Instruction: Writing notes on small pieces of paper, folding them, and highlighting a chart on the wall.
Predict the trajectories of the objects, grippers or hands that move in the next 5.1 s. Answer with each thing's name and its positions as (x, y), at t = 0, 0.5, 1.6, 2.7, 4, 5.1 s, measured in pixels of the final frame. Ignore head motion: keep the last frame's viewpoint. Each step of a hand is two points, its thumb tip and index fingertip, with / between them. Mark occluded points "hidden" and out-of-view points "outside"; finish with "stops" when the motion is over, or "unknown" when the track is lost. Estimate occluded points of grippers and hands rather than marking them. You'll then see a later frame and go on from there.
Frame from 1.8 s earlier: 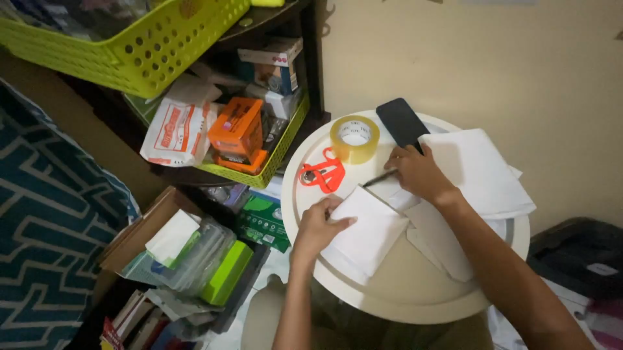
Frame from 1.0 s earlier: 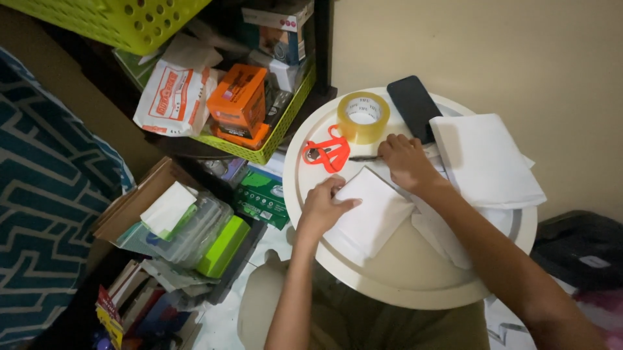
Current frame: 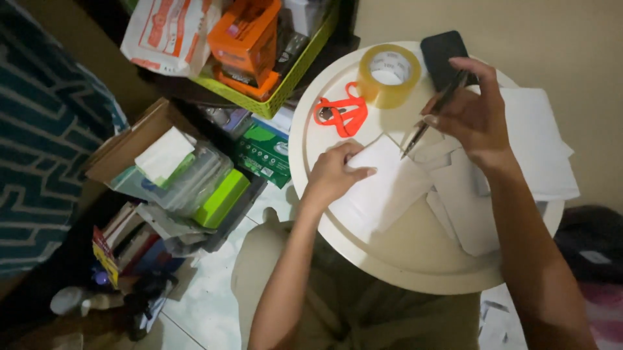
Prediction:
black pen: (433, 112) (399, 134) (394, 139) (396, 140) (387, 145) (389, 143)
left hand: (369, 174)/(362, 156) (361, 171)/(356, 145) (351, 168)/(356, 150) (355, 178)/(357, 150) (356, 186)/(359, 156) (354, 187)/(357, 162)
right hand: (428, 126)/(456, 66) (388, 133)/(401, 130) (345, 154)/(370, 165) (351, 146)/(361, 157) (342, 160)/(360, 166) (343, 156)/(362, 162)

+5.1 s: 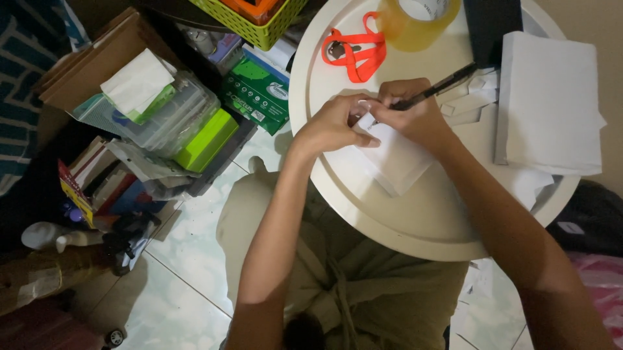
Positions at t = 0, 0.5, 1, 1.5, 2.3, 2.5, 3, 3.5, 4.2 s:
black pen: (425, 94) (431, 91) (432, 89) (432, 88) (435, 87) (436, 87) (436, 88) (437, 86) (442, 83)
right hand: (366, 105)/(388, 115) (373, 100)/(392, 112) (375, 100)/(394, 110) (376, 98)/(394, 109) (377, 95)/(397, 107) (377, 93)/(397, 106) (378, 94)/(398, 107) (379, 93)/(401, 107) (386, 88)/(406, 104)

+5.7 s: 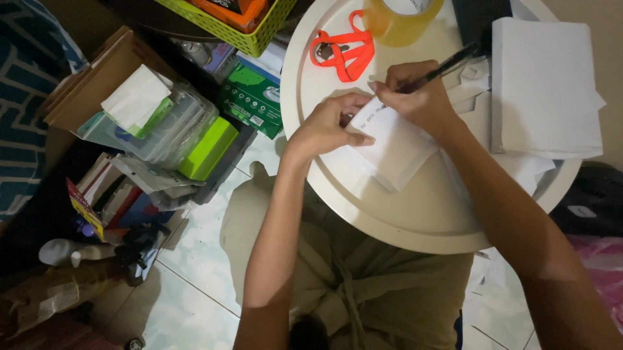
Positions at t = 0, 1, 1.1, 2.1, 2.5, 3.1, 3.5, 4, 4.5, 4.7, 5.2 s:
black pen: (430, 76) (431, 77) (431, 77) (432, 77) (440, 80) (428, 88) (430, 86) (417, 93) (415, 97) stops
right hand: (374, 87)/(391, 103) (377, 85)/(389, 100) (377, 83)/(390, 100) (380, 85)/(396, 99) (388, 88)/(398, 103) (373, 99)/(392, 119) (375, 90)/(386, 107) (358, 107)/(383, 121) (359, 112)/(381, 122) (361, 111)/(384, 121) (358, 116)/(381, 125)

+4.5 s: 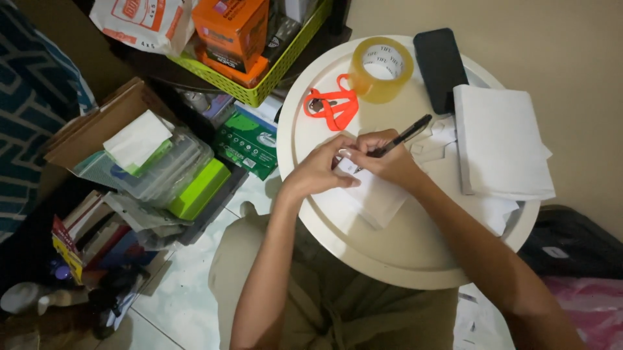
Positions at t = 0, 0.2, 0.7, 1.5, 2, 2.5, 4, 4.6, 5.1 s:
black pen: (393, 144) (397, 145) (394, 145) (395, 144) (395, 142) (400, 140) (403, 137) stops
right hand: (346, 155)/(366, 164) (348, 154)/(368, 163) (346, 158)/(366, 166) (348, 155)/(366, 164) (349, 155)/(368, 165) (354, 150)/(372, 161) (355, 148)/(372, 158) (357, 145)/(375, 155) (357, 144)/(376, 154)

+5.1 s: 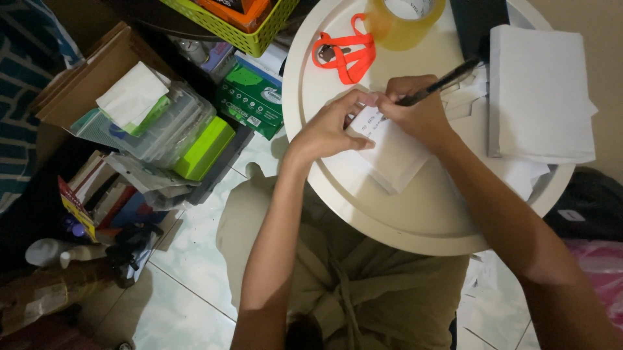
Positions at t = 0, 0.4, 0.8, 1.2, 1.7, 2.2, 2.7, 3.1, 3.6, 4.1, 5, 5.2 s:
black pen: (430, 89) (431, 89) (437, 86) (420, 102) (424, 99) (421, 100) (422, 99) (423, 98) (425, 98) (429, 95) stops
right hand: (372, 98)/(393, 110) (373, 96)/(394, 109) (373, 98)/(396, 113) (364, 120)/(386, 130) (370, 116)/(389, 126) (368, 120)/(389, 129) (371, 118)/(391, 126) (371, 117)/(393, 126) (372, 114)/(395, 127) (374, 108)/(396, 125) stops

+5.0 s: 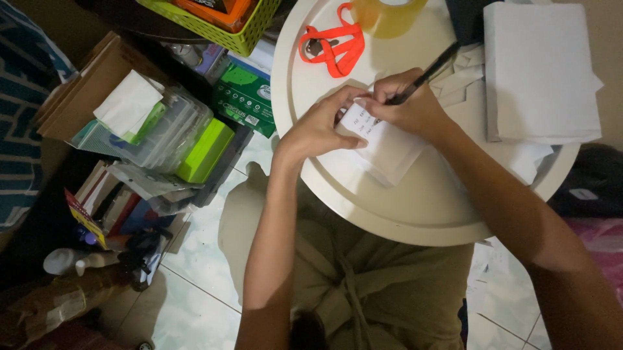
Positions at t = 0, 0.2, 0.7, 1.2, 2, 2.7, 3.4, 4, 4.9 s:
black pen: (418, 83) (418, 82) (419, 81) (424, 80) (424, 78) (426, 77) (430, 74) stops
right hand: (363, 102)/(389, 116) (365, 101)/(388, 114) (367, 99)/(390, 112) (369, 98)/(393, 110) (376, 98)/(390, 108) (377, 93)/(392, 104) (380, 93)/(399, 102) (380, 87)/(400, 100) (383, 82)/(406, 97)

